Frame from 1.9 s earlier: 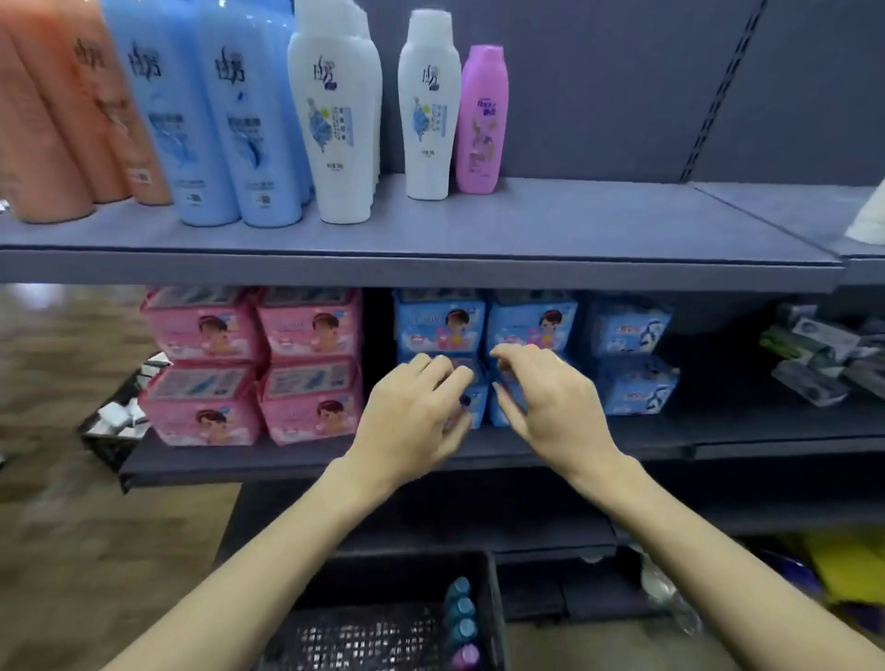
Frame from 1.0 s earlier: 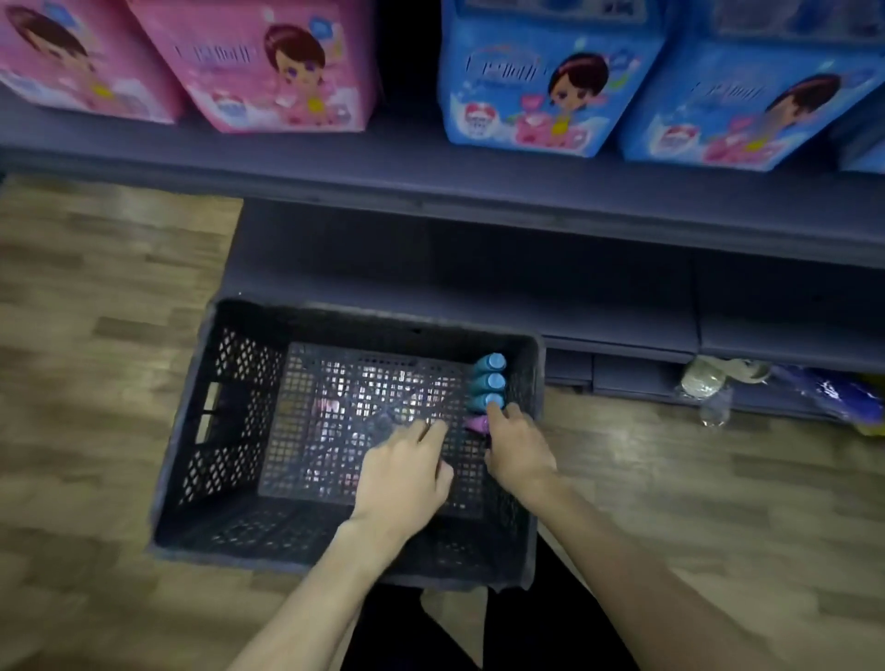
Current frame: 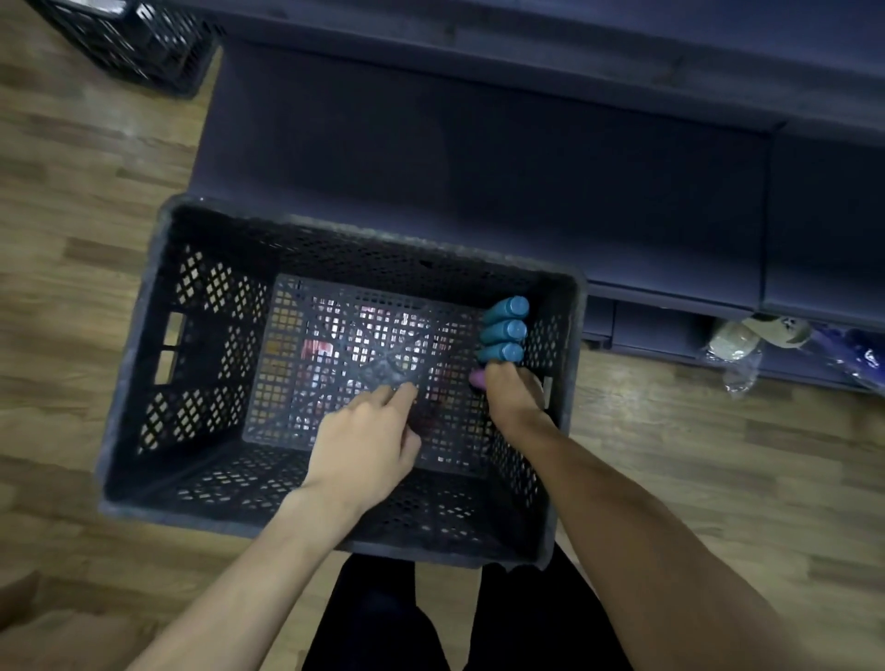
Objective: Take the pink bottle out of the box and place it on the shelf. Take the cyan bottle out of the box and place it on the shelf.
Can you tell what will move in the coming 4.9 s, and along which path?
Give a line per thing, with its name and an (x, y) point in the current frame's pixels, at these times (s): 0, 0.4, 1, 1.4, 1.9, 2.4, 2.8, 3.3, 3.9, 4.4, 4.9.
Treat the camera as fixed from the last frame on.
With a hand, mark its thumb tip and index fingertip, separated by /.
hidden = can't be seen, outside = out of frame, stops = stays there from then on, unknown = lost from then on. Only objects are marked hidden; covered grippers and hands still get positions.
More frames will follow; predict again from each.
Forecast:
left hand: (413, 419)/(411, 390) (387, 400)/(382, 368) (669, 20)/outside unknown
right hand: (496, 382)/(488, 380) (493, 386)/(498, 355) unknown

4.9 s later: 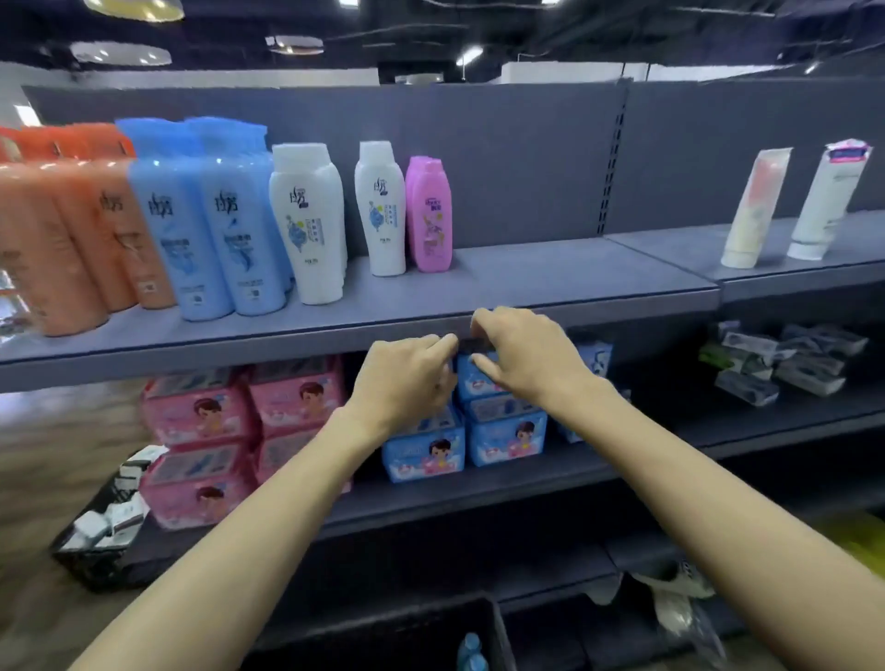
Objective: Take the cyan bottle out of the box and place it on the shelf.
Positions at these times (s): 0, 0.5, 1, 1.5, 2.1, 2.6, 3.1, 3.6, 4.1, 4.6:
cyan shampoo bottle: outside outside outside outside outside outside (464, 664) (449, 565) (448, 429) (462, 248)
left hand: (442, 369)/(437, 364) (448, 547)/(438, 538) (445, 659)/(432, 623) outside outside outside outside (424, 601)/(421, 559) (420, 460)/(423, 418) (430, 281)/(427, 254)
right hand: (471, 354)/(483, 334) (480, 514)/(490, 492) (482, 609)/(486, 588) outside/(473, 664) outside outside (478, 670)/(472, 634) (455, 578)/(455, 536) (454, 426)/(443, 369) (461, 224)/(466, 171)

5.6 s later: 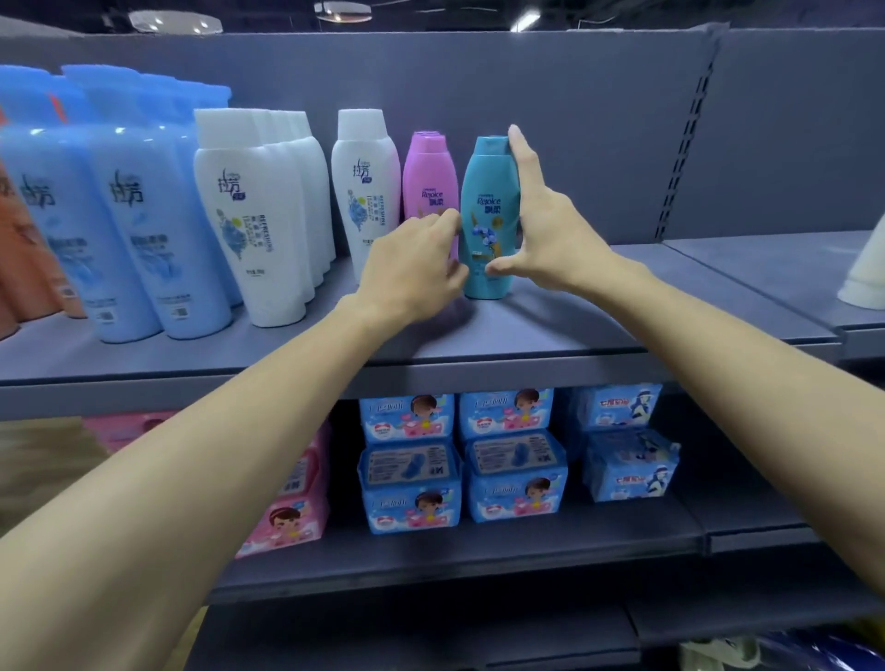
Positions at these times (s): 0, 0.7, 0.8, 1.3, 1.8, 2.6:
cyan shampoo bottle: (489, 217) (478, 194) (475, 192) stops
left hand: (457, 259)/(450, 239) (461, 252)/(458, 238) (459, 252)/(457, 238) (458, 254)/(458, 237) (456, 274)/(448, 254) (321, 411)/(322, 387)
right hand: (487, 270)/(515, 129) (471, 240)/(492, 196) (469, 238)/(494, 203) (471, 234)/(498, 211) (509, 247)/(513, 221) (408, 352)/(421, 319)

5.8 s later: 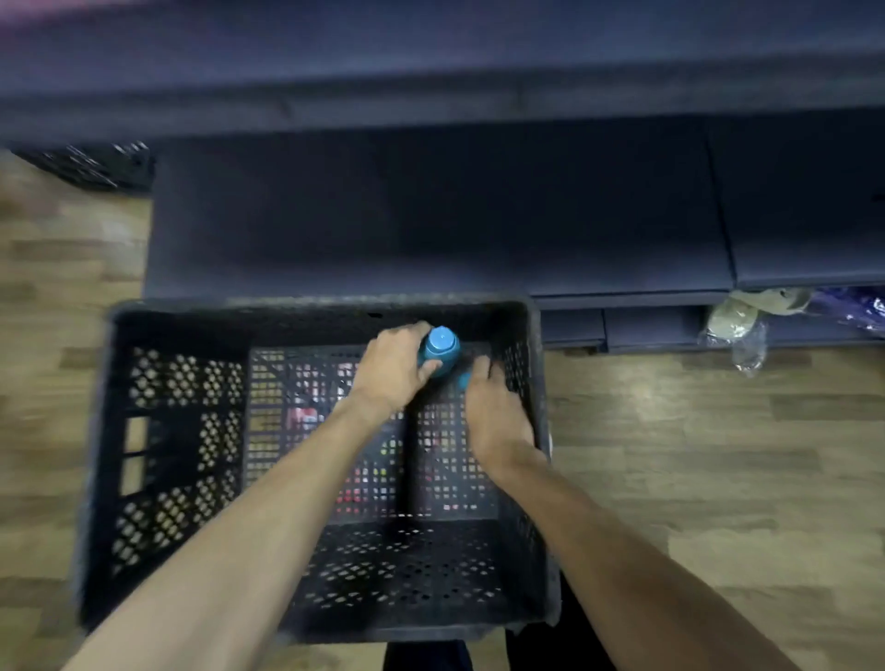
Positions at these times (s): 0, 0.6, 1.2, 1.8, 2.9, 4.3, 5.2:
cyan shampoo bottle: (438, 351) (334, 214) hidden hidden hidden hidden hidden
left hand: (438, 361)/(432, 334) (338, 220)/(322, 151) unknown
right hand: (488, 395)/(478, 367) (486, 238)/(500, 151) unknown

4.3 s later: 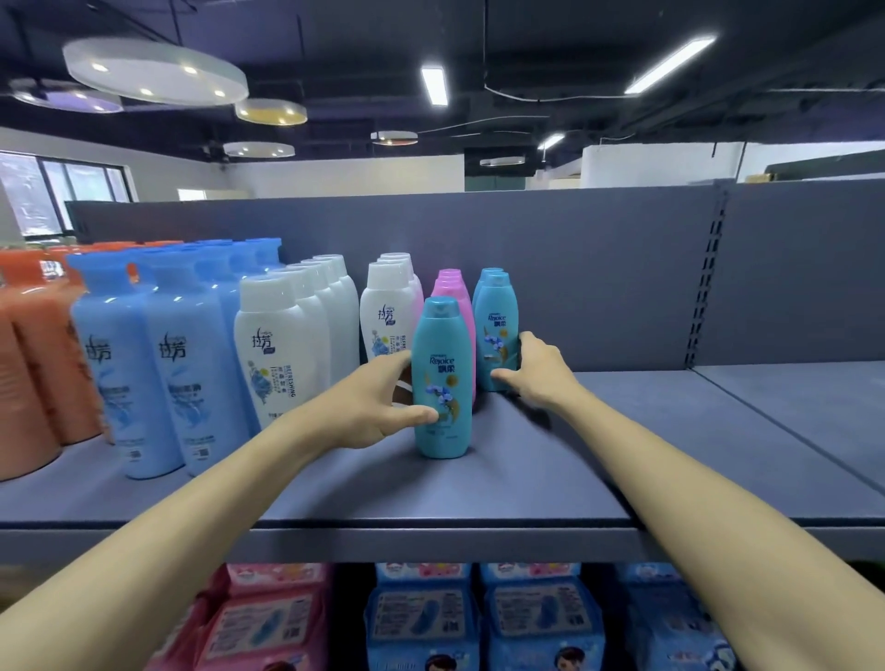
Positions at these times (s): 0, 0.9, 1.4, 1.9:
cyan shampoo bottle: (498, 332) (493, 306) stops
cyan shampoo bottle: (442, 378) (479, 371) (510, 363) (506, 351)
left hand: (438, 412)/(446, 370) (476, 437)/(453, 402) (502, 425)/(475, 398) (485, 420)/(466, 387)
right hand: (493, 373)/(513, 356) (504, 422)/(506, 387) (520, 412)/(533, 385) (504, 408)/(525, 377)

